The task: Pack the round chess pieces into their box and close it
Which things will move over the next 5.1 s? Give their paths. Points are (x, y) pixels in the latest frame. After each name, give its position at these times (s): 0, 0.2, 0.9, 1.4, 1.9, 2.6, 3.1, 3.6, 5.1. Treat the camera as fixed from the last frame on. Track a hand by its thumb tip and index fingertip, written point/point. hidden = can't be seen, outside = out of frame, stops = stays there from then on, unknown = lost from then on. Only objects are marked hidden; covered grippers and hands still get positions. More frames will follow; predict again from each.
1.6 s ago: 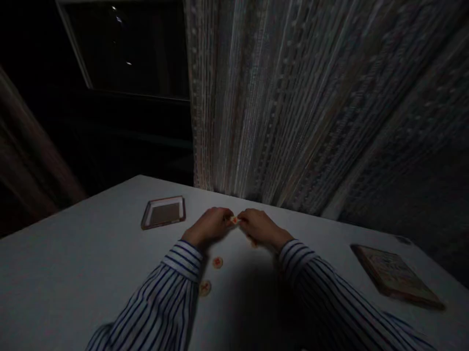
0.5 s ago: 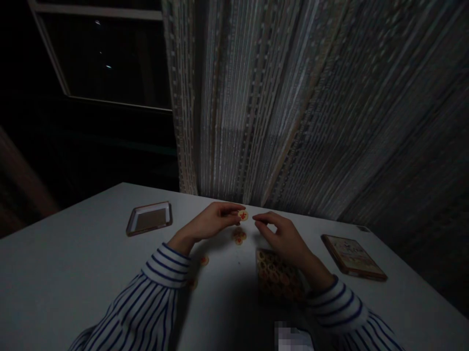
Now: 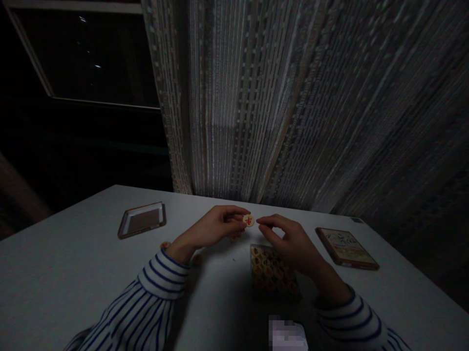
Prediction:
round wooden chess piece with red character: (248, 220) (256, 223) (281, 231) (298, 238) (287, 236) (283, 235) (284, 235) (281, 236) (287, 256)
left hand: (250, 228)/(252, 217) (256, 230)/(256, 220) (280, 238)/(276, 227) (293, 232)/(289, 231) (285, 234)/(284, 231) (284, 234)/(281, 233) (276, 233)/(278, 235) (276, 235)/(277, 237) (266, 234)/(264, 227)
right hand: (261, 227)/(254, 223) (263, 231)/(256, 228) (280, 232)/(277, 235) (295, 237)/(291, 240) (288, 233)/(284, 233) (285, 235)/(277, 233) (283, 238)/(276, 234) (282, 240)/(276, 234) (288, 257)/(285, 258)

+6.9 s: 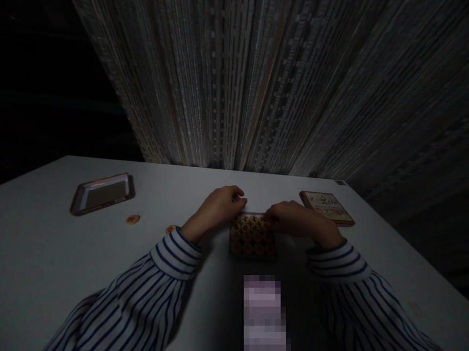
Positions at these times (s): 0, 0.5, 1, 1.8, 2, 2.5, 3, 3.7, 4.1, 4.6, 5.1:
left hand: (245, 200)/(243, 197) (246, 200)/(244, 198) (245, 198)/(243, 197) (228, 173)/(225, 179) (224, 173)/(221, 180) (197, 162)/(197, 170) (180, 158)/(183, 166) (207, 199)/(209, 194) (212, 206)/(212, 205) stops
right hand: (271, 225)/(268, 227) (270, 225)/(268, 228) (272, 222)/(271, 224) (271, 198)/(271, 203) (271, 196)/(270, 201) (268, 195)/(265, 199) (250, 186)/(247, 186) (240, 192)/(239, 189) (238, 196)/(237, 193) (237, 201)/(236, 198) (236, 201)/(236, 197)

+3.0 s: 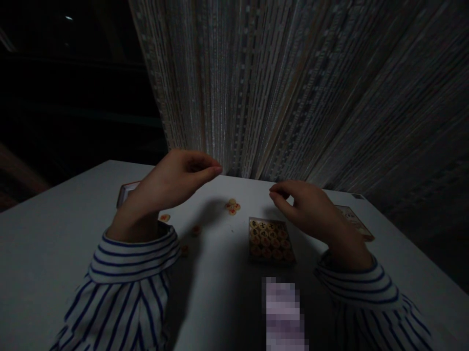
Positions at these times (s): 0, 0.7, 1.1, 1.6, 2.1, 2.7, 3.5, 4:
round wooden chess piece with red character: (232, 211) (232, 211) (233, 210) (233, 211) (233, 212) (233, 211) (236, 202) (248, 193)
left hand: (220, 170)/(220, 176) (230, 205)/(231, 200) (232, 211)/(232, 210) (233, 211)/(231, 212) (233, 212)/(232, 213) (232, 212)/(231, 213) (237, 203)/(238, 202) (250, 196)/(250, 189)
right hand: (274, 195)/(269, 196) (262, 200)/(260, 198) (260, 203)/(257, 201) (257, 208)/(256, 206) (257, 208)/(255, 205) (257, 208)/(256, 204) (259, 207)/(256, 203) (263, 198)/(259, 199)

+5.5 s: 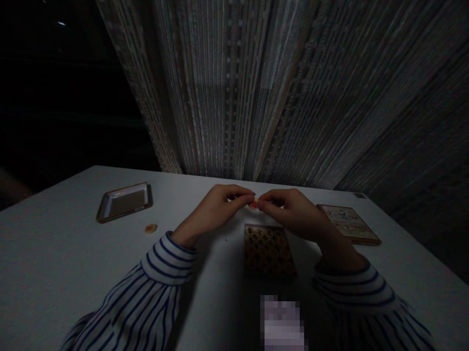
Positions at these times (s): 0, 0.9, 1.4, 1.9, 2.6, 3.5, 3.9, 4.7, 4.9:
round wooden chess piece with red character: (253, 204) (252, 197) (254, 199) (252, 199) (253, 202) (253, 204) (255, 206) (261, 217) (264, 221)
left hand: (254, 197)/(258, 199) (251, 195)/(252, 192) (253, 195)/(253, 196) (252, 195)/(253, 195) (254, 198)/(255, 200) (255, 201)/(255, 203) (256, 204)/(256, 202) (253, 209)/(253, 205) (252, 210)/(253, 206)
right hand: (258, 203)/(252, 208) (258, 197)/(251, 197) (259, 197)/(252, 197) (256, 202)/(250, 195) (254, 205)/(249, 199) (254, 208)/(250, 200) (257, 211)/(252, 203) (263, 221)/(260, 214) (266, 225)/(263, 222)

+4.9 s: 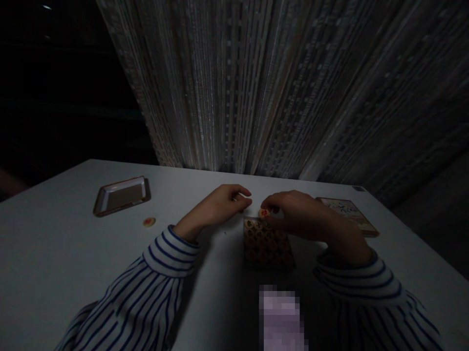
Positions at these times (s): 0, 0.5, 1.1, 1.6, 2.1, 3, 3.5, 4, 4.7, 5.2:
round wooden chess piece with red character: (264, 214) (269, 220) (269, 223) (268, 223) (268, 225) stops
left hand: (252, 202)/(253, 199) (254, 205)/(252, 201) (253, 211)/(251, 208) (252, 212)/(249, 209) (251, 214)/(248, 211) (250, 214)/(248, 212) (250, 214)/(248, 213) (250, 214)/(248, 213) (247, 212)/(244, 212) (223, 190)/(219, 194)
right hand: (266, 217)/(263, 214) (273, 223)/(269, 224) (276, 227)/(272, 231) (276, 228)/(271, 230) (276, 229)/(271, 231) (275, 230)/(269, 232) (277, 230)/(269, 232) (276, 230)/(269, 231) (277, 221)/(270, 224) (270, 196)/(268, 198)

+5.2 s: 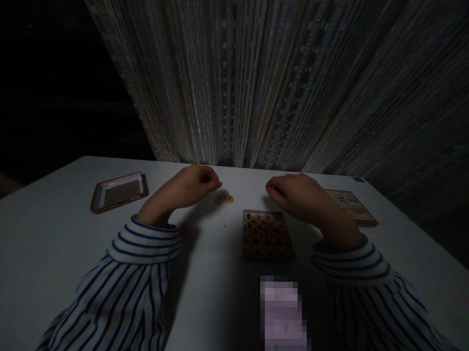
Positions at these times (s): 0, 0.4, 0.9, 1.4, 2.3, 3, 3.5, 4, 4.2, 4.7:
round wooden chess piece with red character: (220, 200) (220, 200) (220, 200) (220, 198) (221, 198) (226, 183) (236, 182) (247, 188) (248, 188) (251, 183)
left hand: (222, 184)/(217, 188) (206, 177)/(206, 182) (208, 184)/(206, 186) (220, 200)/(216, 198) (221, 198)/(216, 200) (229, 187)/(227, 183) (240, 185)/(240, 185) (250, 192)/(251, 189) (252, 193)/(254, 189) (256, 191)/(252, 180)
right hand: (270, 188)/(268, 191) (264, 180)/(263, 184) (255, 186)/(254, 187) (255, 190)/(254, 189) (254, 193)/(252, 190) (255, 192)/(254, 189) (256, 187)/(254, 189) (256, 185)/(252, 187) (255, 185)/(252, 186) (257, 181)/(254, 179)

